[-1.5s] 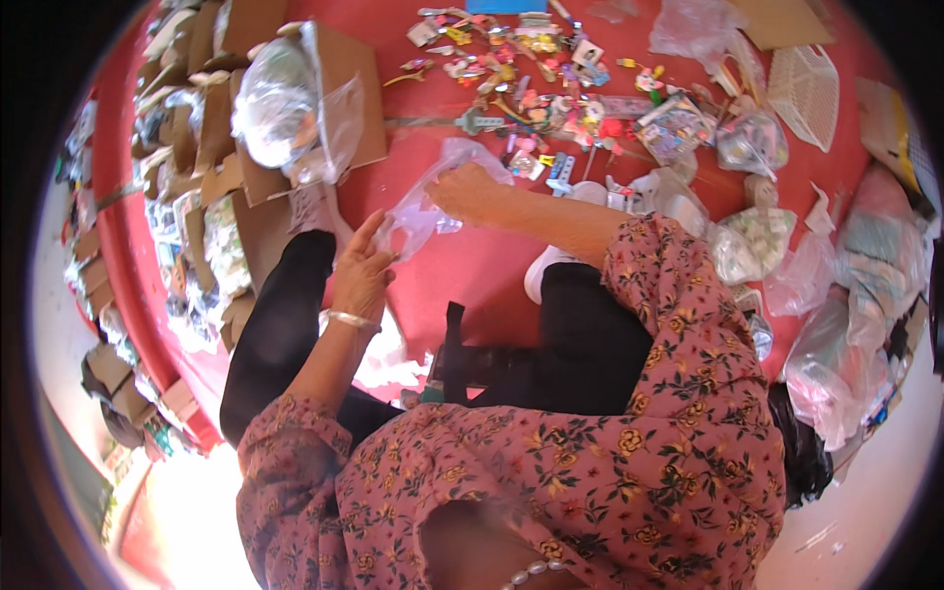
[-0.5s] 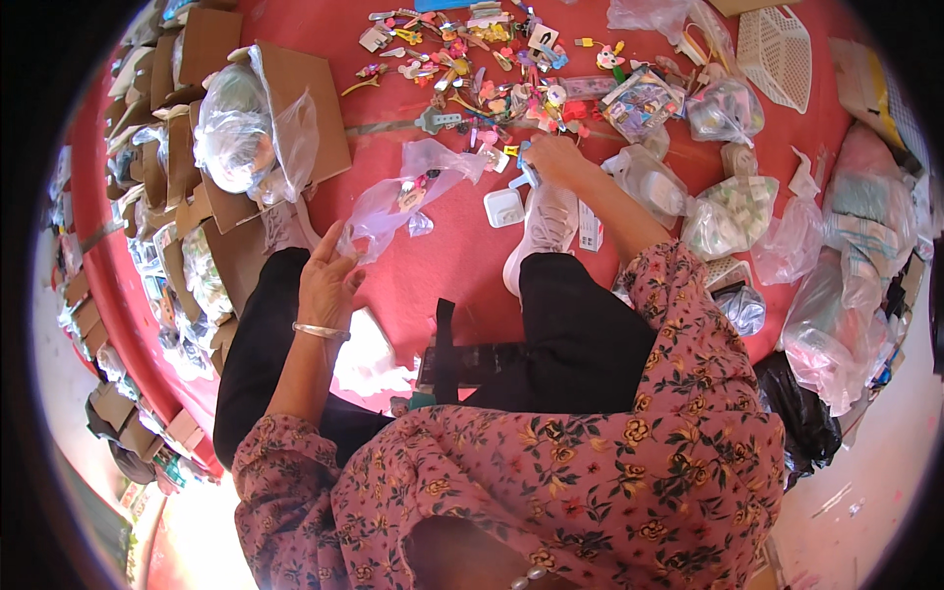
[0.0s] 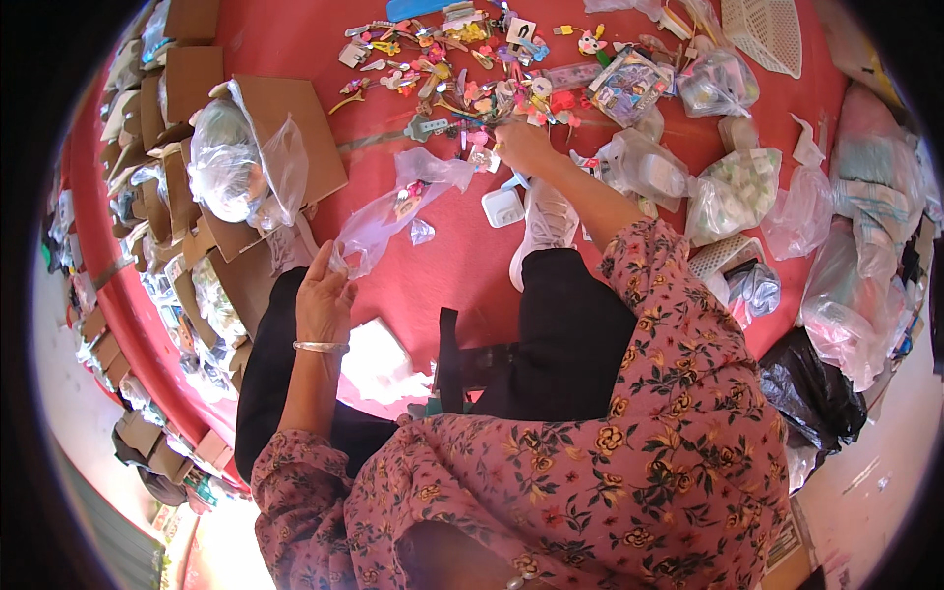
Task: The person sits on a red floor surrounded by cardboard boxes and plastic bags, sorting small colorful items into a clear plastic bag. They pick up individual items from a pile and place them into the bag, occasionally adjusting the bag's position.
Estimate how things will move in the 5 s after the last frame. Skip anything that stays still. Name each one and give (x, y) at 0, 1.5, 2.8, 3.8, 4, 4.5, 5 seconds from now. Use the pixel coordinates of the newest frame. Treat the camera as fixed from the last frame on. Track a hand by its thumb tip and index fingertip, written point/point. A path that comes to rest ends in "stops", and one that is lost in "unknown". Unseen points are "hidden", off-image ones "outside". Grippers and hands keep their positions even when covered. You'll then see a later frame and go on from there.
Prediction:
clear plastic bag: (398, 204) (400, 205) (398, 207) (398, 203) (400, 200) (398, 207) (377, 223)
black and pink hair clip: hidden hidden hidden hidden hidden (529, 89) (376, 208)
left hand: (342, 270)/(335, 242) (327, 269)/(325, 239) (320, 267)/(321, 237) (328, 266)/(326, 237) (328, 267)/(325, 238) (341, 262)/(341, 235) (348, 244)/(336, 213)
right hand: (501, 149)/(503, 137) (485, 148)/(495, 151) (486, 152)/(485, 139) (480, 133)/(477, 118) (482, 136)/(483, 117) (521, 105)/(521, 94) (401, 212)/(382, 197)

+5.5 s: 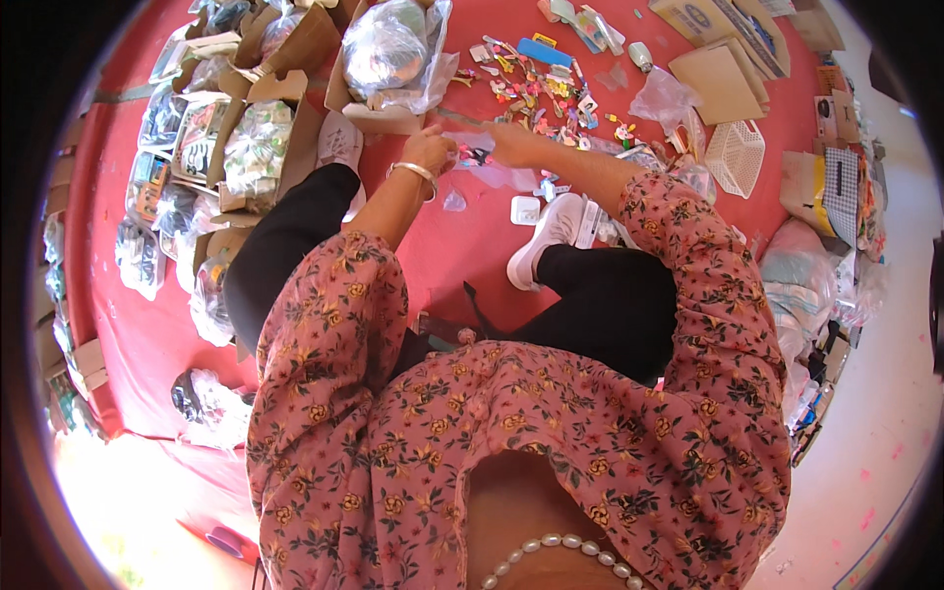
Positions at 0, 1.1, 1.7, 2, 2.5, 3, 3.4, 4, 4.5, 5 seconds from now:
clear plastic bag: (479, 159) (486, 148) (458, 152) (467, 152) (461, 143) (456, 148) (457, 149) (477, 149) stops
left hand: (455, 145)/(444, 124) (435, 150)/(422, 143) (435, 150)/(423, 139) (434, 148)/(422, 136) (408, 153)/(399, 131) (404, 184)/(381, 170) (391, 164)/(379, 156) (422, 141)/(402, 124) (472, 155)/(492, 128) (451, 168)/(470, 141)
right hand: (494, 146)/(485, 135) (461, 216)/(461, 212) (475, 159)/(477, 155) (496, 156)/(502, 144) (514, 143)/(516, 141) (487, 103)/(485, 117) (495, 137)/(496, 142) (532, 92)/(534, 94) (507, 111)/(503, 108) (522, 116)/(525, 116)

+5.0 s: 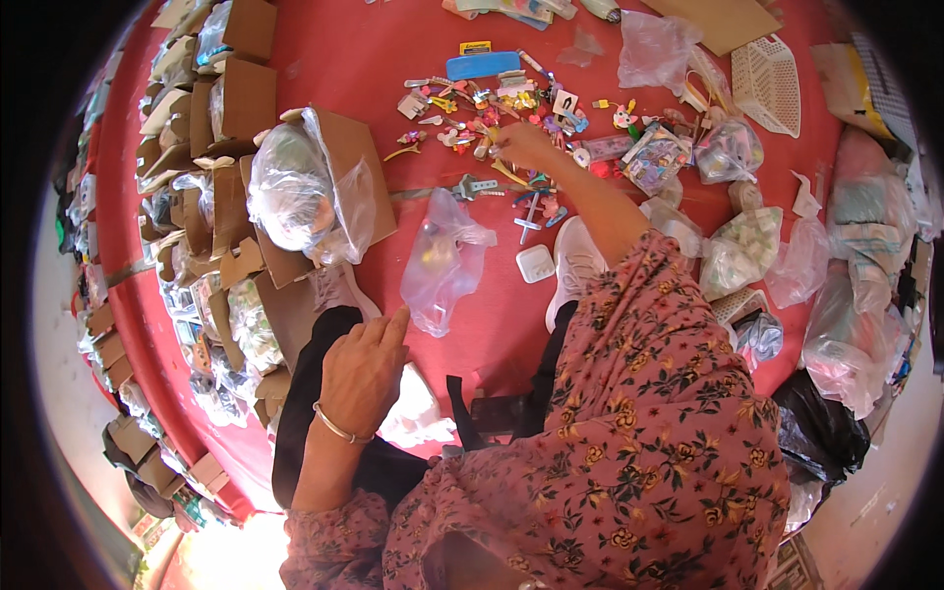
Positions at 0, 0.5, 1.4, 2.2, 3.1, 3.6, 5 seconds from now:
clear plastic bag: (443, 258) (443, 258) (443, 258) (422, 263) (431, 249) stops
yellow hair clip: (491, 140) (507, 139) (533, 138) (422, 259) (441, 250) stops
left hand: (401, 351)/(405, 312) (406, 343)/(411, 306) (455, 305)/(431, 286) (413, 292)/(385, 252) (397, 317)/(386, 254) (431, 362)/(435, 313) (430, 359)/(432, 321)
right hand: (497, 156)/(503, 151) (511, 169)/(512, 141) (536, 148)/(533, 139) (425, 254)/(416, 250) (555, 178)/(535, 151) (549, 177)/(541, 161) (538, 172)/(543, 156)

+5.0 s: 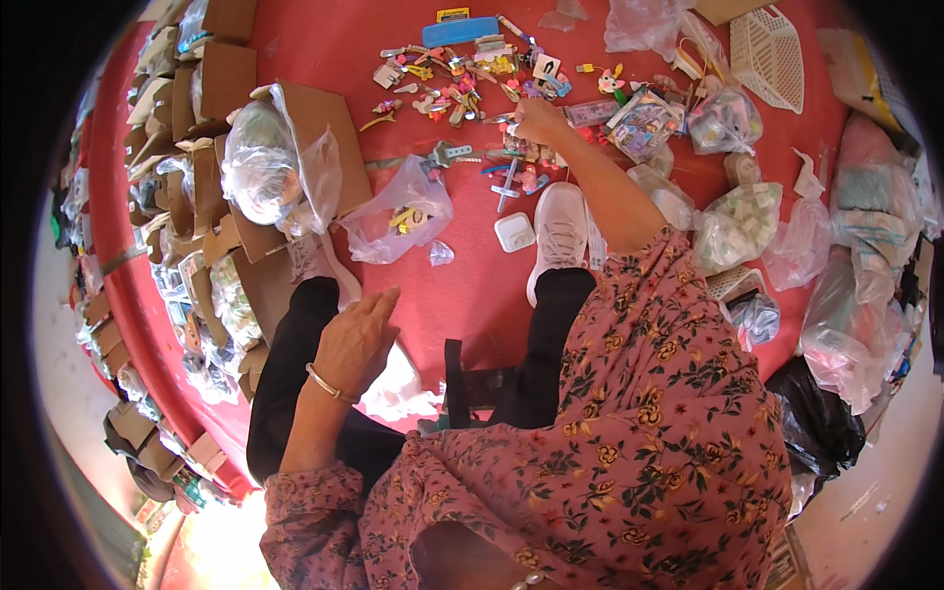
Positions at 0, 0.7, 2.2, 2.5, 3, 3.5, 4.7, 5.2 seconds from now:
bunch of hair clips with red decoration: hidden hidden (381, 215) (380, 203) (369, 200) (391, 196) hidden hidden
left hand: (391, 331)/(393, 292) (391, 330)/(394, 294) (390, 338)/(387, 298) (368, 308)/(370, 248) (394, 270)/(394, 247) (365, 274)/(370, 270) (348, 285)/(349, 292) (355, 327)/(357, 305)
right hand: (515, 137)/(521, 122) (503, 141)/(501, 126) (384, 204)/(378, 207) (382, 197)/(380, 197) (375, 192)/(371, 196) (393, 205)/(395, 198) (456, 209)/(455, 204) (433, 186)/(433, 179)

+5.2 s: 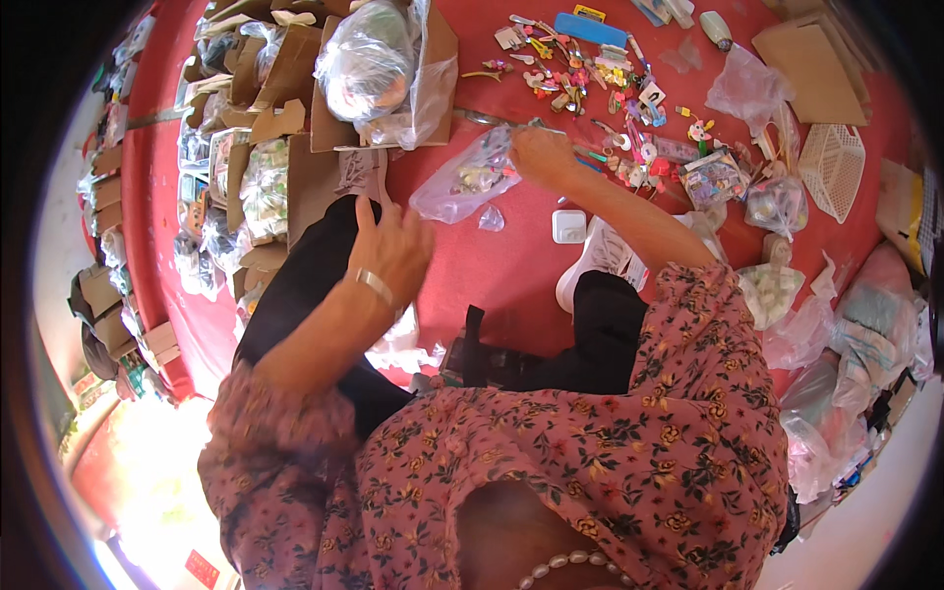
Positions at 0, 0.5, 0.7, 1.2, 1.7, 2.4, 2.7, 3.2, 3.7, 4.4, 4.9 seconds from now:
long blue hair clip: (588, 162) (588, 162) (588, 162) (588, 162) (588, 162) (588, 162) (588, 162) (588, 162) (587, 151) (585, 137) (604, 130)
left hand: (409, 252)/(417, 232) (442, 285)/(455, 257) (427, 295)/(438, 265) (431, 292)/(447, 252) (425, 298)/(444, 265) (438, 291)/(449, 260) (434, 290)/(450, 260) (437, 292)/(454, 263) (442, 291)/(459, 267) stops
right hand: (521, 154)/(522, 147) (507, 144)/(508, 142) (519, 154)/(523, 157) (479, 108)/(481, 104) (474, 140)/(473, 140) (452, 172)/(452, 168) (526, 107)/(529, 105) (547, 86)/(549, 89) (576, 161)/(580, 150) (584, 149)/(586, 147) (562, 151)/(563, 150)

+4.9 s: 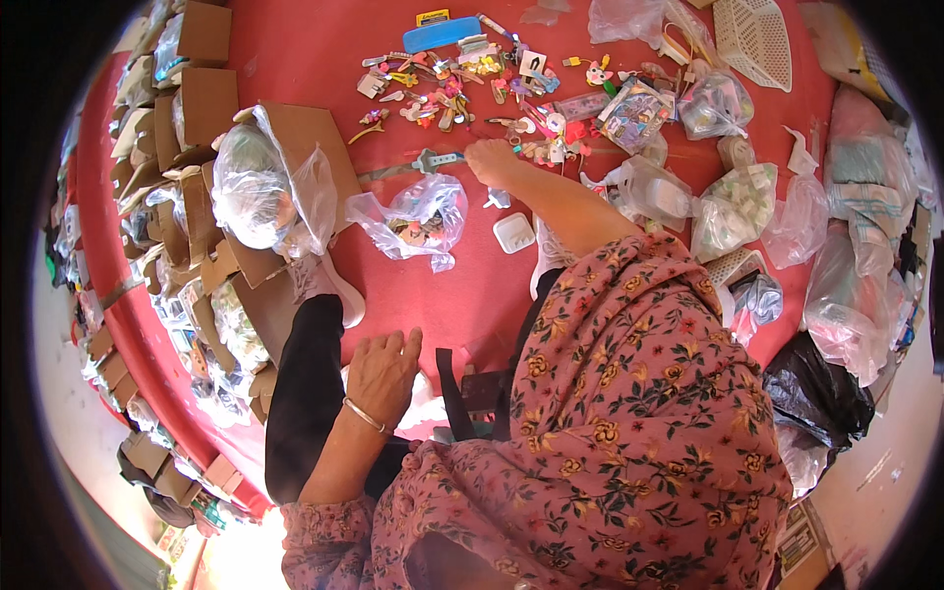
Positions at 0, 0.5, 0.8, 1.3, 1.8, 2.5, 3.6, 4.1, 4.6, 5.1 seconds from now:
long blue hair clip: (497, 128) (511, 112) (458, 155) hidden hidden hidden hidden hidden hidden hidden
small pink hair clip: hidden hidden hidden hidden hidden hidden hidden (546, 85) (491, 103) (424, 185)
left hand: (410, 360)/(415, 329) (384, 299)/(397, 258) (374, 267)/(375, 259) (382, 293)/(379, 275) (379, 364)/(383, 322) (381, 361)/(380, 326) (386, 357)/(387, 321) (386, 359)/(386, 322) stops
right hand: (476, 162)/(477, 159) (499, 128)/(505, 132) (453, 168)/(458, 167) (423, 225)/(417, 219) (570, 117)/(574, 126) (566, 159)/(575, 144) (506, 128)/(511, 120) (547, 90)/(551, 93) (502, 111)/(506, 112) (433, 204)/(429, 196)

